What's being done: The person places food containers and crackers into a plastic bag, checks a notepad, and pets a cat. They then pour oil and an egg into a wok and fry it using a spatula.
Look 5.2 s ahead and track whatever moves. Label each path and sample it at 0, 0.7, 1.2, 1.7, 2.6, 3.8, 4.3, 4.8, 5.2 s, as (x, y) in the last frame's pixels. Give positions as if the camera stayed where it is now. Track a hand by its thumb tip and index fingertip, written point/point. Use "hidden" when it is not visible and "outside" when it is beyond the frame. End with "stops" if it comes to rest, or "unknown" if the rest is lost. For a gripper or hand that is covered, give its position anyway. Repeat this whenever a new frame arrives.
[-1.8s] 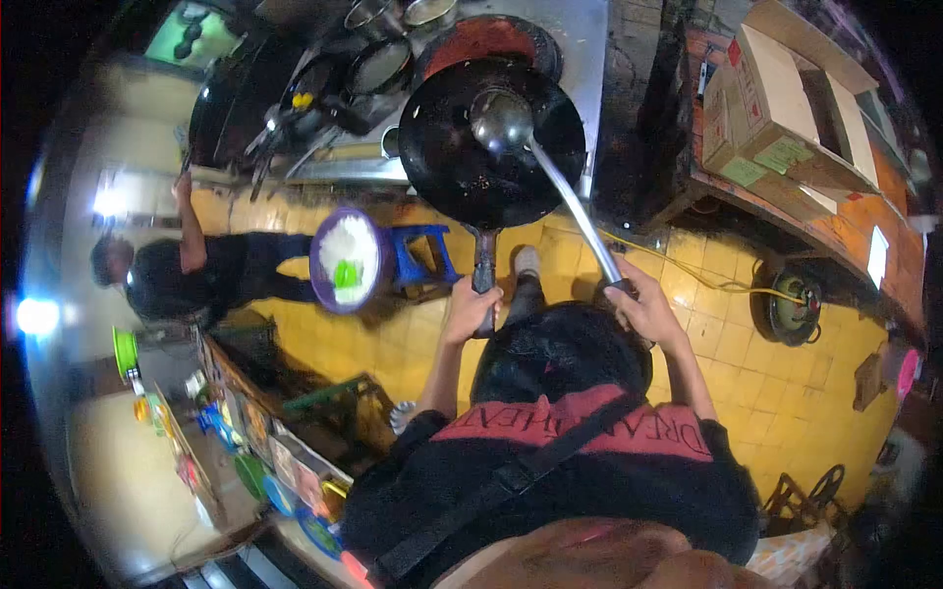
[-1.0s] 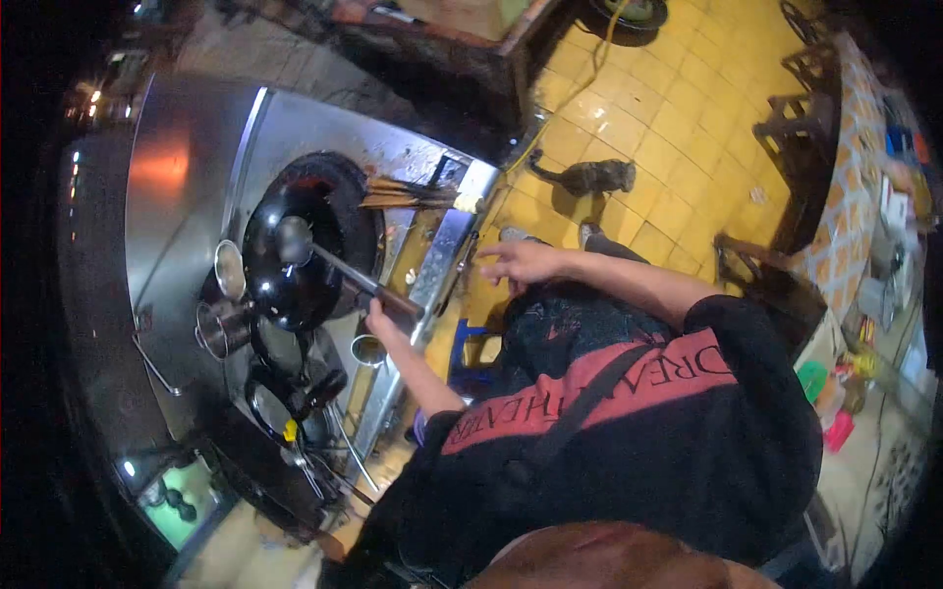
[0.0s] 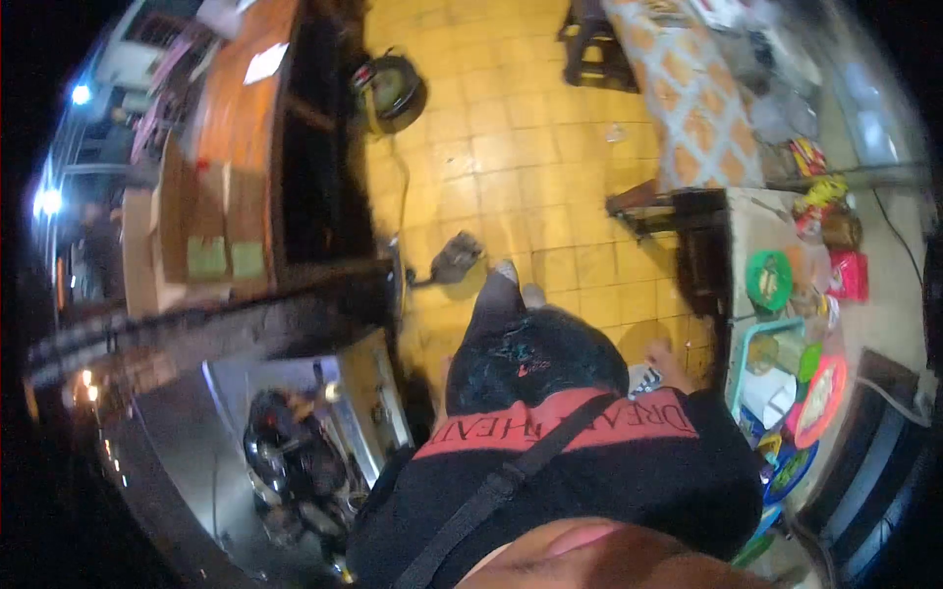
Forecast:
clear food container of fried rice: hidden outside outside outside outside outside (637, 12) outside outside
clear plastic container lid: hidden (873, 137) (873, 137) (878, 148) outside outside (633, 4) outside outside
left hand: (453, 356)/(452, 357) (453, 131)/(454, 133) (485, 86)/(482, 90) (516, 25)/(512, 27) outside outside outside outside/(422, 6) outside
right hand: (643, 336)/(643, 339) (765, 85)/(776, 82) (873, 136)/(880, 158) (895, 143)/(889, 160) outside outside outside outside outside

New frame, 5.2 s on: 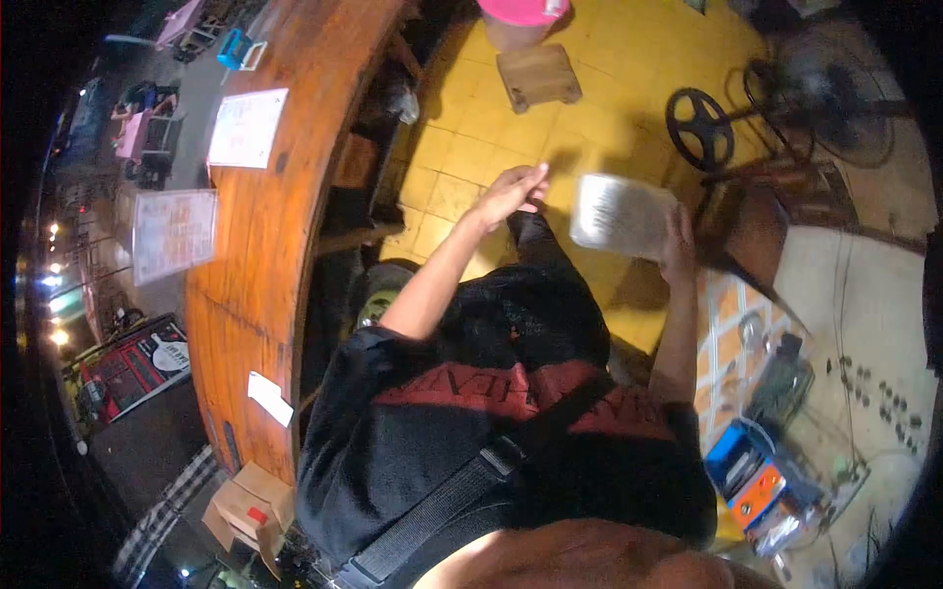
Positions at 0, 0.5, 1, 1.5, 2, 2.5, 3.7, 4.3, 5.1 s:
clear food container of fried rice: (622, 216) (389, 35) (334, 36) (312, 33) (316, 69) (314, 31) (314, 29) (316, 9) (317, 20)
clear plastic container lid: (622, 215) (388, 33) (334, 34) (312, 32) (315, 69) (313, 30) (314, 28) (314, 9) (315, 19)
left hand: (542, 162)/(544, 172) (341, 46)/(369, 38) (333, 38)/(336, 48) (300, 35)/(307, 38) (307, 72)/(308, 89) (293, 32)/(277, 55) (342, 14)/(293, 38) outside/(289, 14) outside
right hand: (665, 224)/(669, 201) outside outside outside outside outside outside outside outside

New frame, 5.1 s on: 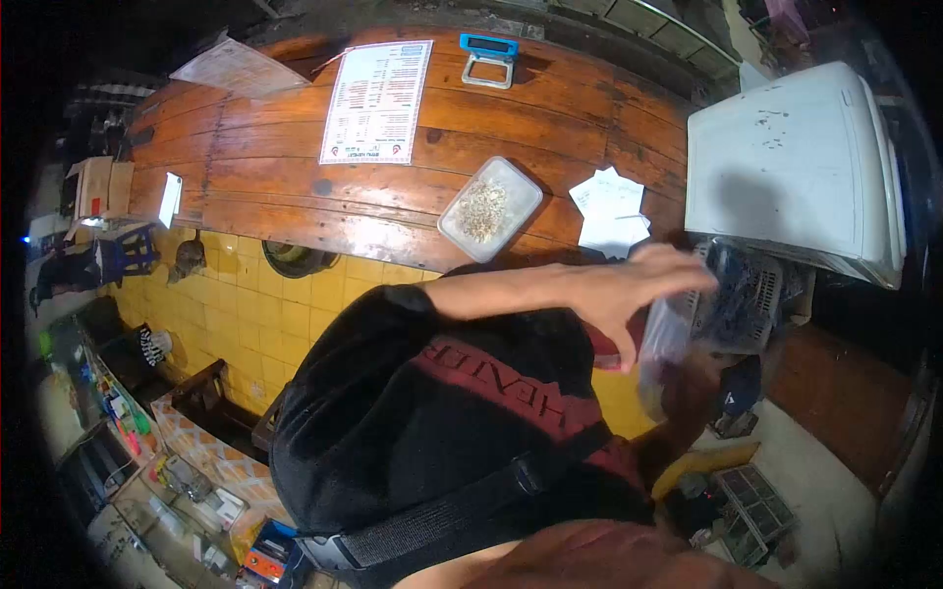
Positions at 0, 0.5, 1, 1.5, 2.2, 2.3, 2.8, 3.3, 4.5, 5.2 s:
clear food container of fried rice: (489, 209) (489, 209) (489, 209) (487, 209) (471, 174) (503, 158) (546, 191) (493, 203) stops
clear plastic container lid: (489, 208) (489, 208) (489, 208) (487, 209) (469, 175) (502, 158) (545, 190) (530, 197) hidden hidden
clear plastic bag: (667, 346) (610, 275) (438, 245) (345, 251) (441, 165) (496, 166) (535, 203) (502, 215) stops
left hand: (636, 363)/(702, 279) (553, 255)/(562, 251) (365, 258)/(364, 245) (299, 265)/(303, 257) (423, 250)/(415, 229) (424, 261)/(432, 254) (491, 202)/(518, 203) (454, 139)/(442, 132) (707, 253)/(711, 250) (712, 246)/(717, 239)
right hand: (692, 366)/(692, 351) (698, 261)/(714, 262) (507, 227)/(511, 237) (509, 209)/(509, 194) (490, 175)/(499, 151) (527, 173)/(533, 151) (558, 211)/(566, 201) (671, 310)/(669, 295) (615, 308)/(610, 306) (563, 250)/(562, 249)

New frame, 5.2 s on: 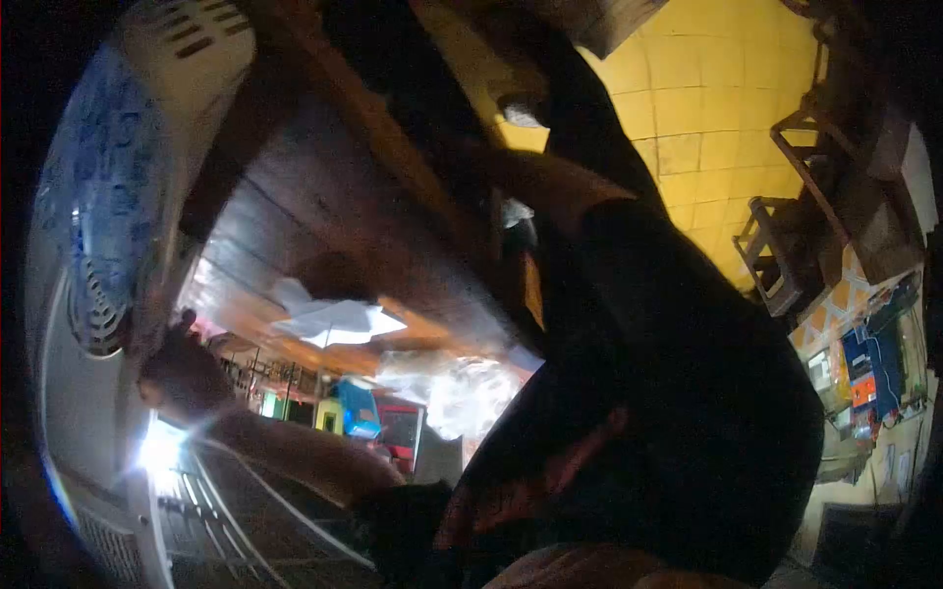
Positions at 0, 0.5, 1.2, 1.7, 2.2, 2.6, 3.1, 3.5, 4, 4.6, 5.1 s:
clear food container of fried rice: (457, 390) (457, 390) (457, 390) (457, 390) (457, 390) (457, 390) (447, 405) (439, 439) (470, 464) (543, 436) (515, 441)
clear plastic bag: (460, 392) (460, 392) (460, 392) (452, 400) (457, 333) (437, 354) (440, 368) (427, 405) (442, 447) (522, 438) (510, 441)
small bag of crackers with a black spoon: hidden hidden (551, 335) (421, 515) (442, 497) (451, 440) (449, 461) (465, 500) (511, 515) (567, 471) hidden
left hand: (160, 313)/(148, 305) (172, 372)/(151, 361) (278, 576)/(257, 576) (481, 489)/(476, 490) (450, 421)/(455, 436) (467, 448)/(454, 453) (479, 469)/(470, 460) (473, 510)/(467, 505) (546, 533)/(534, 523) (693, 439)/(686, 436) (667, 438)/(669, 430)
right hand: (430, 155)/(430, 146) (422, 177)/(422, 157) (551, 348)/(490, 298) (421, 528)/(394, 514) (451, 496)/(429, 506) (441, 441)/(436, 444) (431, 452)/(427, 457) (416, 503)/(406, 497) (458, 546)/(447, 544) (518, 523)/(514, 515) (527, 485)/(516, 482)

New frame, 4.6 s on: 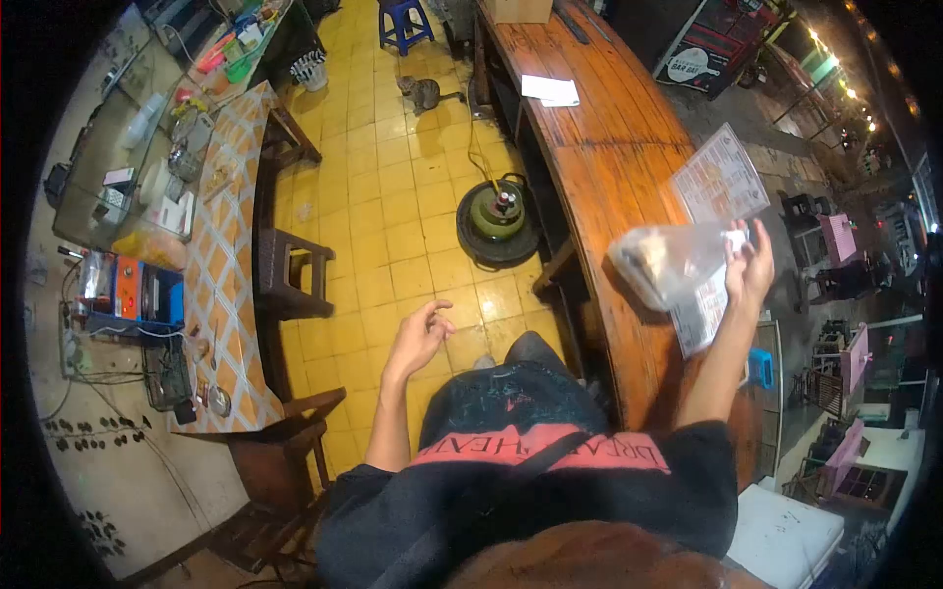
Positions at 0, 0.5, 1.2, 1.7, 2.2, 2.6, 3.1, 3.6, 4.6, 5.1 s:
clear food container of fried rice: (648, 268) (657, 125) stops
clear plastic bag: (670, 262) (662, 122) stops
white order notepad: (550, 90) (550, 90) (548, 92) (552, 96) (485, 102) (495, 140) (580, 243) (597, 358) (652, 456) (661, 409)
white notepad sheet: hidden hidden hidden hidden hidden hidden hidden hidden (668, 469) (690, 515)
left hand: (445, 321)/(451, 305) (445, 208)/(436, 198) (436, 140)/(433, 137) (429, 107)/(430, 104) (486, 100)/(494, 89) (489, 118)/(505, 114) (575, 228)/(594, 213) (618, 345)/(642, 337) (700, 450)/(697, 456) (708, 406)/(703, 409)
right hand: (760, 224)/(753, 216) (676, 84)/(688, 90) (558, 99)/(572, 98) (571, 96)/(579, 95) (508, 84)/(511, 83) (531, 123)/(512, 131) (539, 250)/(535, 241) (584, 383)/(587, 387) (667, 491)/(663, 489) (700, 529)/(707, 523)

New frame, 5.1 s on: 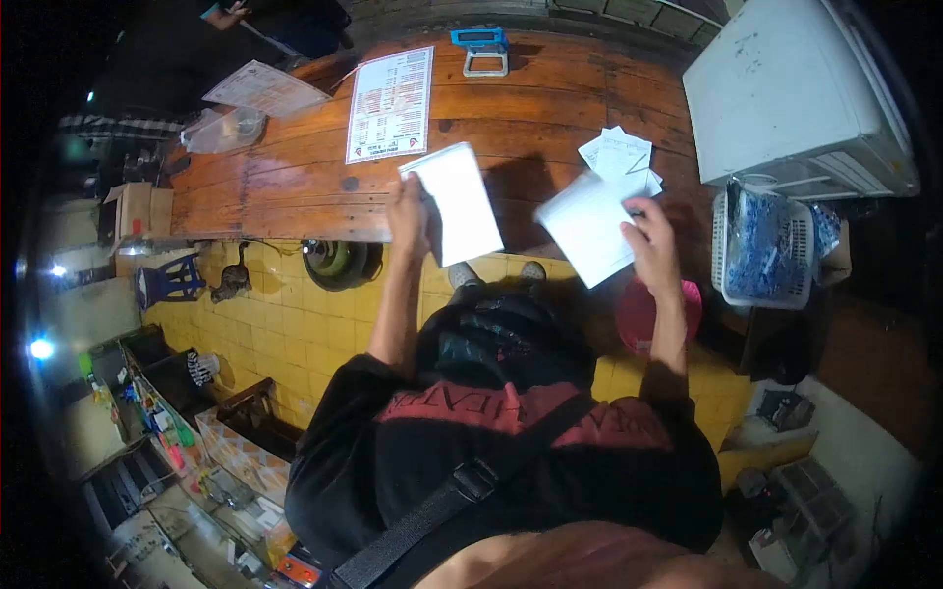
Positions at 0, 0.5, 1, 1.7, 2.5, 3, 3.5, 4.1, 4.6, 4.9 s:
white order notepad: (457, 203) (466, 211) (449, 216) (403, 241) (309, 259) (232, 183) stops
white notepad sheet: (592, 227) (612, 146) (621, 135) (609, 166) (609, 166) hidden hidden hidden hidden hidden
left hand: (417, 173)/(430, 173) (388, 195)/(408, 198) (344, 212)/(370, 220) (300, 259)/(322, 267) (272, 409)/(271, 398) (221, 390)/(223, 388) (215, 388)/(221, 388) (202, 402)/(209, 401) (164, 378)/(167, 376) (154, 353)/(157, 351)
right hand: (628, 218)/(629, 199) (634, 153)/(645, 147) (631, 154)/(636, 155) (527, 198)/(546, 175) (278, 284)/(278, 271) (223, 226)/(229, 216) (211, 338)/(216, 331) (195, 341)/(206, 341) (213, 318)/(217, 316) (177, 310)/(181, 308)

